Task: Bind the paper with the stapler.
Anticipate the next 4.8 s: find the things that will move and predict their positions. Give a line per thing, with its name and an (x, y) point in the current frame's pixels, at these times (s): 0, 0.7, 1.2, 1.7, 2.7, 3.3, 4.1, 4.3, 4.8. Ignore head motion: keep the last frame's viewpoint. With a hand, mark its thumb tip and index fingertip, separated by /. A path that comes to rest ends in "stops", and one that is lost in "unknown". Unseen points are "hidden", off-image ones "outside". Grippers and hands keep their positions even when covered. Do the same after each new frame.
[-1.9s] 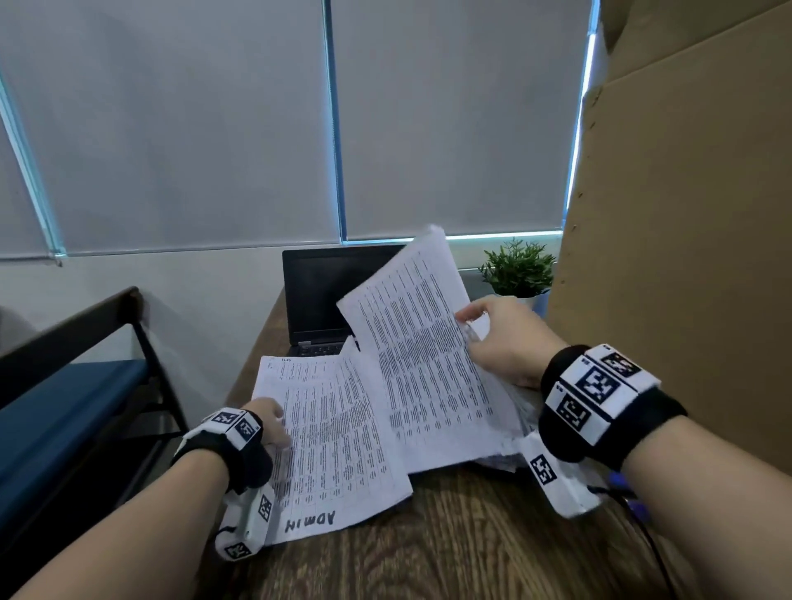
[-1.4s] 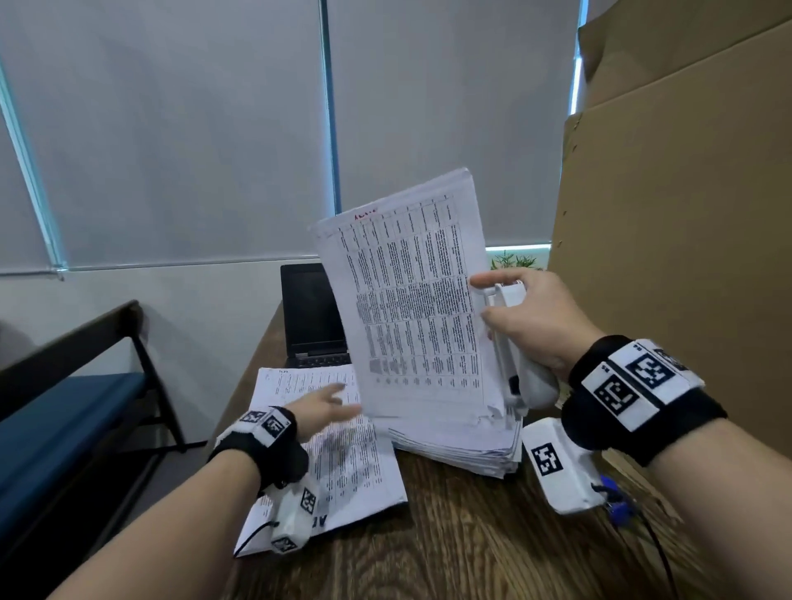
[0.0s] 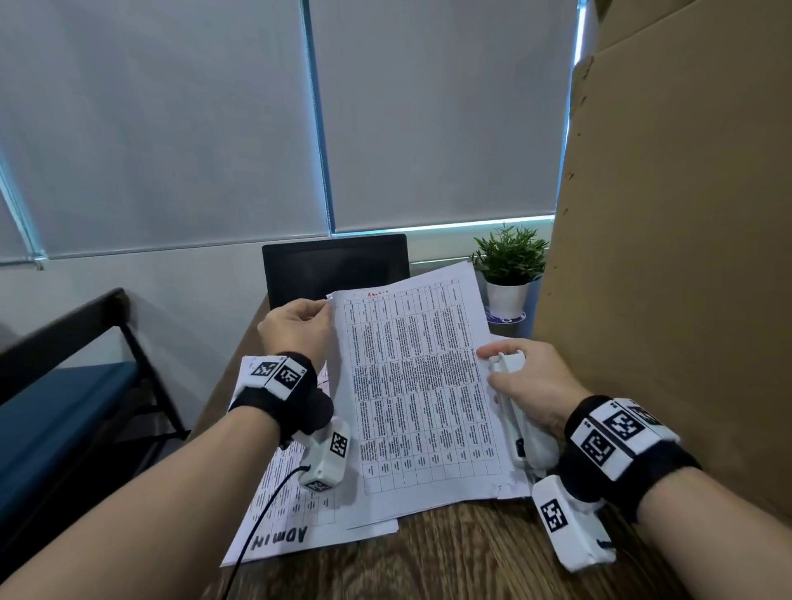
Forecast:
white stapler: (525, 418) (525, 422) (529, 428) (513, 426) (529, 432) (547, 379) (509, 339) (502, 344) (489, 344)
printed paper set with red heading: (418, 390) (422, 399) (429, 409) (427, 419) hidden hidden outside (196, 526) outside
printed paper set with tables: hidden hidden hidden hidden (492, 439) (475, 365) (406, 302) (395, 302) (376, 323)
left hand: (335, 298)/(336, 308) (339, 303)/(338, 310) (357, 330)/(356, 331) (350, 324)/(345, 317) (271, 346)/(255, 359) (231, 358)/(247, 373) (204, 343)/(208, 386) (217, 373)/(200, 366) (298, 376)/(284, 358)
right hand: (494, 379)/(475, 356) (496, 386)/(481, 363) (500, 389)/(488, 367) (482, 384)/(470, 360) (502, 380)/(487, 346) (531, 323)/(532, 284) (488, 282)/(488, 242) (482, 294)/(479, 255) (469, 300)/(464, 266)

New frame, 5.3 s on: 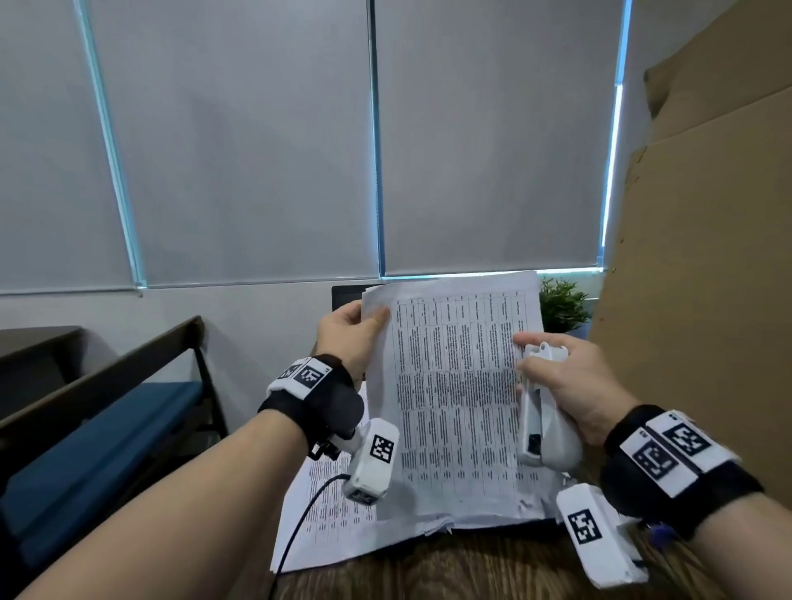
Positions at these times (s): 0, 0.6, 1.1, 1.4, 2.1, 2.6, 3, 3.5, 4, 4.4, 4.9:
white stapler: (544, 411) (564, 459) (543, 488) (503, 469) (495, 456) (491, 455) (492, 451) (493, 450) (494, 450) (505, 452) (546, 437)
printed paper set with tables: (455, 396) (495, 516) (458, 497) (384, 456) (395, 433) stops
printed paper set with tables: (499, 485) (499, 485) (499, 485) (499, 485) (499, 485) (499, 485) (499, 485) (473, 446) (473, 442) (479, 441) (492, 445)
left hand: (389, 308)/(391, 308) (388, 374)/(390, 373) (373, 462)/(372, 458) (319, 438)/(312, 439) (409, 481)/(410, 439) (411, 447)/(404, 433) (433, 423)/(406, 399) (429, 412)/(421, 404) (424, 403)/(419, 410) (429, 412)/(428, 406) (427, 415)/(431, 415)
right hand: (519, 367)/(509, 340) (538, 408)/(528, 383) (513, 443)/(498, 424) (476, 428)/(465, 414) (471, 419)/(466, 412) (464, 424)/(460, 415) (467, 422)/(463, 411) (467, 421)/(463, 409) (468, 421)/(463, 408) (484, 446)/(484, 433) (528, 423)/(530, 413)

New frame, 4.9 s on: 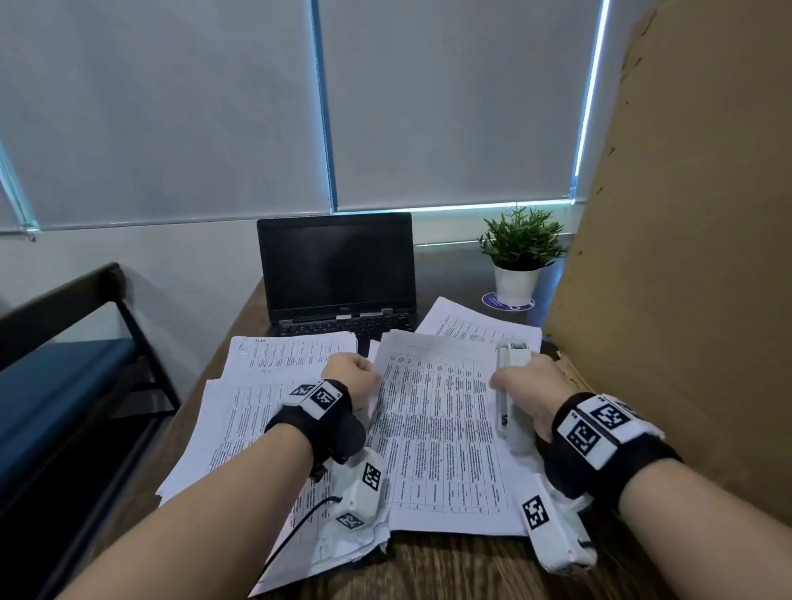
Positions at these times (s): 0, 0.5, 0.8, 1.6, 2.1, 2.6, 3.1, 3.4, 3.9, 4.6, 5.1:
white stapler: (514, 398) (509, 401) (510, 400) (505, 399) (516, 397) (541, 332) (551, 466) (651, 230) (569, 239) (493, 522) (501, 449)
printed paper set with tables: (443, 433) (444, 438) (444, 438) (445, 437) (447, 422) (465, 352) (449, 507) (434, 538) (380, 518) outside outside
left hand: (372, 377)/(375, 378) (377, 374)/(376, 364) (380, 370)/(381, 359) (382, 379)/(380, 373) (390, 372)/(385, 363) (391, 283)/(380, 275) (348, 409)/(348, 383) (334, 419)/(346, 386) (287, 407)/(297, 377) (259, 427)/(230, 395) (247, 397)/(206, 346)
right hand: (492, 382)/(495, 369) (490, 385)/(486, 373) (493, 386)/(484, 374) (488, 385)/(482, 378) (501, 384)/(493, 367) (522, 322)/(511, 298) (513, 447)/(510, 401) (523, 68)/(560, 129) (468, 162)/(505, 132) (441, 511)/(411, 425) (453, 433)/(421, 340)

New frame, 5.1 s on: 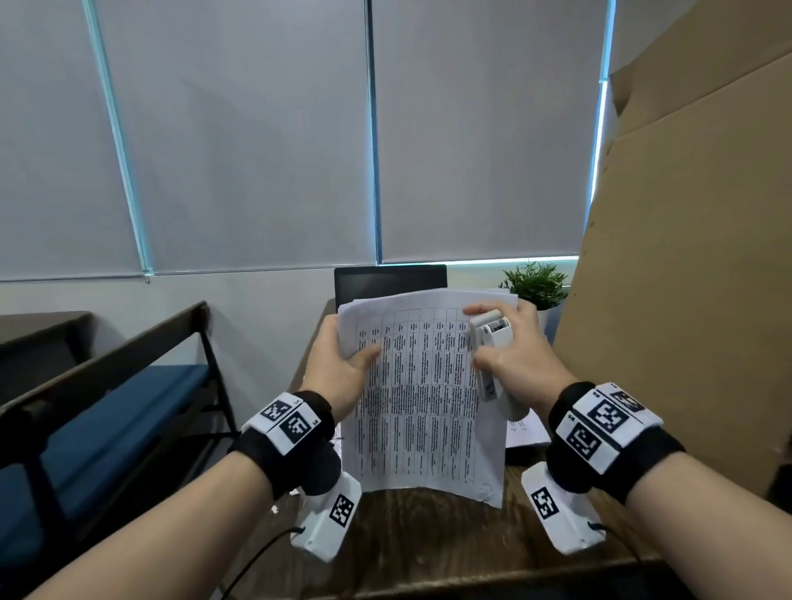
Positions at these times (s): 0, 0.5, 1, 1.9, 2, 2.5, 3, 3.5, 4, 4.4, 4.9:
white stapler: (497, 361) (487, 318) (494, 300) (426, 262) (417, 270) (413, 265) (461, 297) (506, 383) (502, 385) (505, 385) (522, 364)
printed paper set with tables: (424, 396) (420, 393) (421, 392) (434, 413) (436, 413) (459, 425) (402, 426) (363, 443) (329, 417) stops
printed paper set with tables: (525, 428) (525, 428) (525, 428) (525, 428) (525, 428) (525, 428) (525, 428) (525, 428) (525, 428) (482, 346) (483, 314)
left hand: (378, 345)/(364, 319) (375, 347)/(364, 324) (369, 349)/(374, 331) (385, 348)/(391, 329) (392, 347)/(399, 327) (411, 352)/(411, 344) (357, 368)/(356, 360) (350, 383)/(340, 363) (433, 371)/(418, 373) (432, 363)/(437, 359) (418, 333)/(425, 330)
right hand: (476, 356)/(463, 314) (474, 331)/(472, 289) (478, 315)/(471, 285) (388, 213)/(411, 209) (379, 216)/(397, 217) (384, 207)/(398, 218) (445, 244)/(457, 252) (484, 355)/(494, 360) (479, 358)/(490, 356) (489, 381)/(492, 374) (523, 372)/(507, 351)

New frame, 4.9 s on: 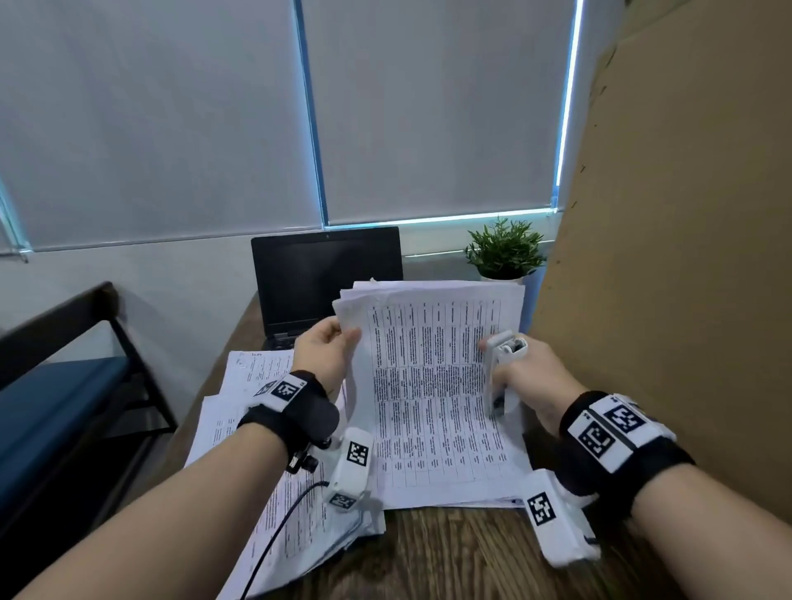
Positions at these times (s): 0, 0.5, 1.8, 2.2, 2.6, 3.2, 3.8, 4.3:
white stapler: (501, 374) (516, 334) (572, 452) (584, 408) (523, 390) (525, 391) (533, 389) (563, 401)
printed paper set with tables: (436, 393) (447, 379) (484, 462) (495, 407) (458, 413) (459, 414) (448, 378) (470, 434)
left hand: (355, 334)/(363, 330) (354, 277)/(344, 258) (405, 436)/(414, 414) (361, 372)/(366, 392) (371, 390)/(358, 388) (371, 371)/(374, 371) (399, 355)/(398, 340) (396, 358)/(393, 348)
right hand: (502, 387)/(479, 355) (501, 353)/(483, 318) (562, 452)/(549, 441) (572, 385)/(569, 392) (513, 379)/(510, 390) (515, 387)/(517, 394) (536, 396)/(506, 366) (560, 420)/(514, 361)

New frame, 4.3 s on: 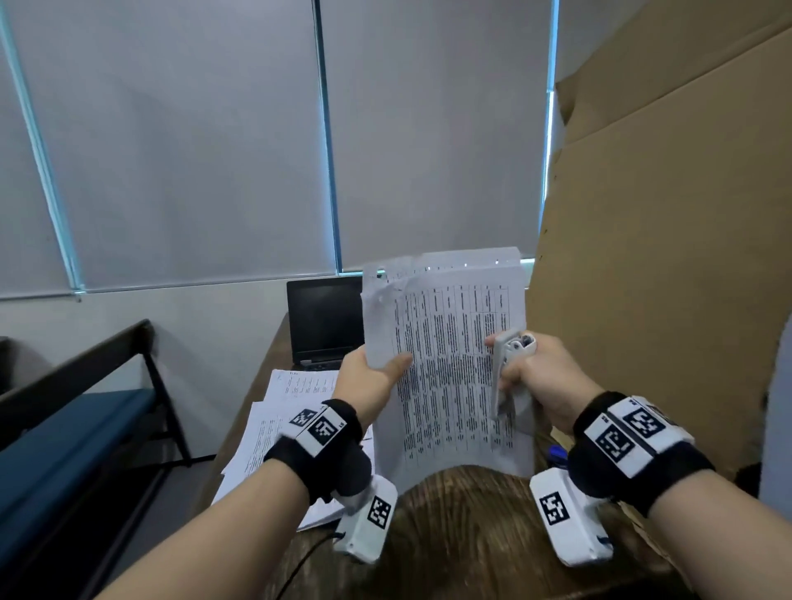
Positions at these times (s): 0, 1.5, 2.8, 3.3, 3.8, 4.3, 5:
white stapler: (510, 376) (527, 394) (430, 284) (447, 291) (446, 278) (467, 286) (463, 399)
printed paper set with tables: (448, 371) (465, 415) (447, 431) (453, 435) (484, 450) (436, 446) (323, 439)
left hand: (409, 355)/(407, 348) (390, 347)/(368, 327) (391, 387)/(397, 363) (399, 386)/(403, 364) (420, 388)/(423, 370) (369, 399)/(372, 388) (285, 413)/(281, 394)
right hand: (509, 388)/(480, 353) (523, 406)/(495, 369) (397, 247)/(418, 243) (410, 245)/(429, 243) (416, 225)/(427, 238) (450, 230)/(463, 241) (439, 364)/(447, 365)

